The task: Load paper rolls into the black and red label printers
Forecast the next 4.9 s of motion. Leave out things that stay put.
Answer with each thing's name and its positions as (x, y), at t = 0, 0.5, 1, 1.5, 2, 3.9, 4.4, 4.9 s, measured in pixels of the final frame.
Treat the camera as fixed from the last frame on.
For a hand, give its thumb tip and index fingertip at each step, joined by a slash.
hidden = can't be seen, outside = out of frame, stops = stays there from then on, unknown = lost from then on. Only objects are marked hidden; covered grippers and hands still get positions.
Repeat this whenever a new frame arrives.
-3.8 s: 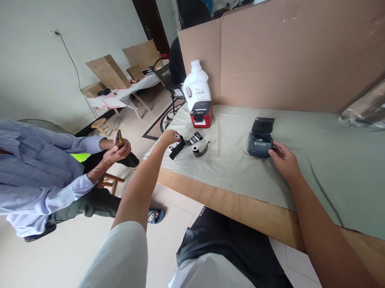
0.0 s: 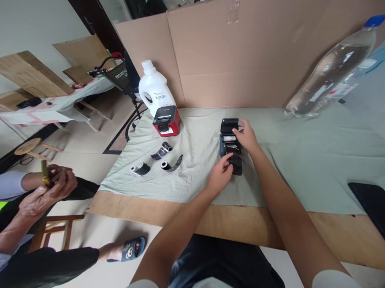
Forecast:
black label printer: (230, 142) (228, 146) (224, 147) (226, 147) (227, 152) (315, 128) stops
red label printer: (167, 121) (167, 121) (167, 121) (167, 121) (167, 121) (167, 121) (167, 121) (206, 123)
left hand: (234, 165)/(234, 154) (233, 169)/(237, 162) (232, 168)/(238, 162) (231, 166)/(238, 162) (220, 159)/(224, 154) (246, 125)/(243, 117) (156, 119)/(159, 122) unknown
right hand: (233, 130)/(237, 121) (236, 136)/(234, 131) (229, 142)/(231, 134) (226, 143)/(231, 134) (240, 146)/(237, 141) (321, 128)/(325, 121) (169, 131)/(176, 116) (205, 139)/(214, 115)

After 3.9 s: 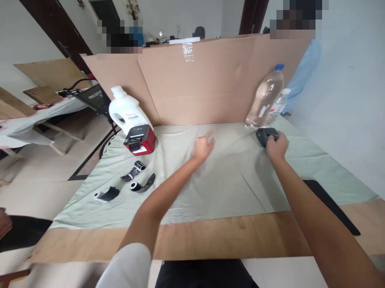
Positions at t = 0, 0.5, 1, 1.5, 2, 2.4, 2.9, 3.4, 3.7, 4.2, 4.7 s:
red label printer: (140, 140) (140, 140) (173, 140) (204, 160) (204, 161) (204, 160) (203, 162) (201, 161) (199, 160) (199, 158) hidden
black paper roll with white ends: hidden hidden hidden hidden hidden hidden hidden (201, 165) (201, 163) (204, 161) (140, 145)
left hand: (211, 139)/(209, 132) (127, 139)/(131, 141) unknown
right hand: (268, 137)/(271, 132) (141, 149)/(149, 134) (173, 155)/(180, 133) (204, 175)/(212, 155) (203, 176)/(213, 154) (204, 177)/(213, 156) (205, 176)/(212, 156) (212, 154)/(211, 142) (204, 153)/(200, 153) (205, 159)/(202, 159) (142, 147)/(143, 141)

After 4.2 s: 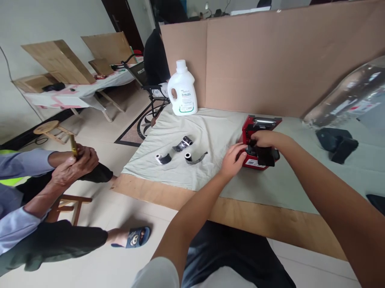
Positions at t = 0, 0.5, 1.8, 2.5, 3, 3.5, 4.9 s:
black paper roll with white ends: (190, 158) (190, 158) (214, 150) (256, 144) (258, 147) hidden hidden
black paper roll with white ends: (260, 149) (198, 121) (188, 128) stops
right hand: (258, 148)/(254, 147) (198, 124)/(199, 118) (220, 153)/(221, 144) (258, 144)/(248, 141) (285, 121)/(281, 120) (274, 146)/(273, 136) (275, 145)/(271, 139)

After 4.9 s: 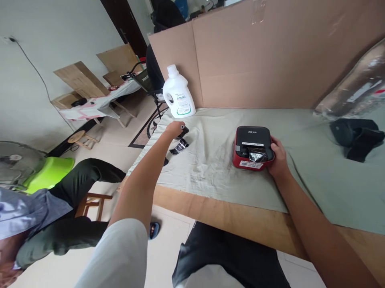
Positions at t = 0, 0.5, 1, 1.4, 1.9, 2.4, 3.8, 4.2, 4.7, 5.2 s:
black label printer: (353, 134) (353, 134) (353, 134) (353, 134) (353, 134) (353, 134) (263, 138) (246, 142) (247, 146) (246, 147)
red label printer: (253, 148) (252, 148) (253, 148) (254, 149) (194, 117) (186, 121) stops
black paper roll with white ends: (183, 129) (163, 146) (160, 157) (160, 153) stops
left hand: (181, 132)/(184, 127) (159, 138)/(157, 141) (163, 150)/(156, 146) (230, 143)/(228, 139) (183, 114)/(187, 114) (178, 112)/(178, 109) (266, 216)/(275, 196) (262, 214)/(266, 198) (248, 181)/(253, 182) (232, 155)/(240, 143)
right hand: (270, 144)/(267, 137) (269, 145)/(267, 139) (271, 144)/(267, 139) (253, 169)/(265, 144) (189, 129)/(198, 107) (191, 130)/(196, 113) (255, 149)/(277, 136) (237, 152)/(253, 143) (244, 160)/(259, 144) (253, 154)/(249, 150)

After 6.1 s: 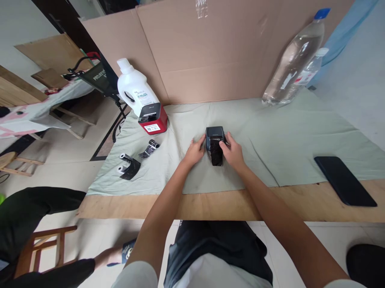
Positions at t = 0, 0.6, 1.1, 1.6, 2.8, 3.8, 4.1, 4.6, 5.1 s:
black paper roll with white ends: hidden hidden hidden hidden (216, 135) (157, 148) (131, 153) (136, 164) (137, 166)
left hand: (202, 149)/(207, 134) (202, 150)/(205, 135) (203, 149)/(207, 134) (205, 141)/(206, 129) (213, 136)/(217, 134) unknown
right hand: (220, 142)/(224, 132) (220, 142)/(225, 131) (221, 143)/(221, 136) (225, 138)/(221, 134) (223, 137)/(220, 133) (234, 135)/(227, 133) (233, 136)/(226, 134) stops

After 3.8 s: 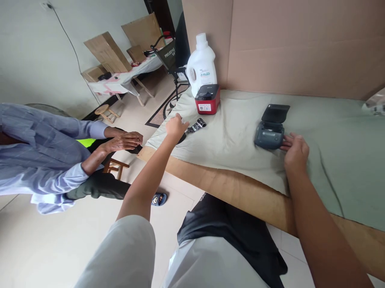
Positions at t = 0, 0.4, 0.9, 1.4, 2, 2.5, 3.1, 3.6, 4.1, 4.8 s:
black paper roll with white ends: (206, 126) (184, 124) (184, 135) (185, 136) (186, 139) stops
black paper roll with white ends: (178, 128) (178, 128) (178, 128) (178, 128) (175, 125) (209, 137) (274, 130) (272, 131) (272, 130) hidden
right hand: (299, 137)/(287, 133) (296, 138)/(285, 134) (295, 138)/(284, 135) (293, 138)/(283, 136) (292, 138)/(283, 137) (276, 137)/(268, 132) (281, 128)/(271, 123) (273, 129)/(270, 126) (285, 116)/(291, 108) (277, 129)/(278, 124)

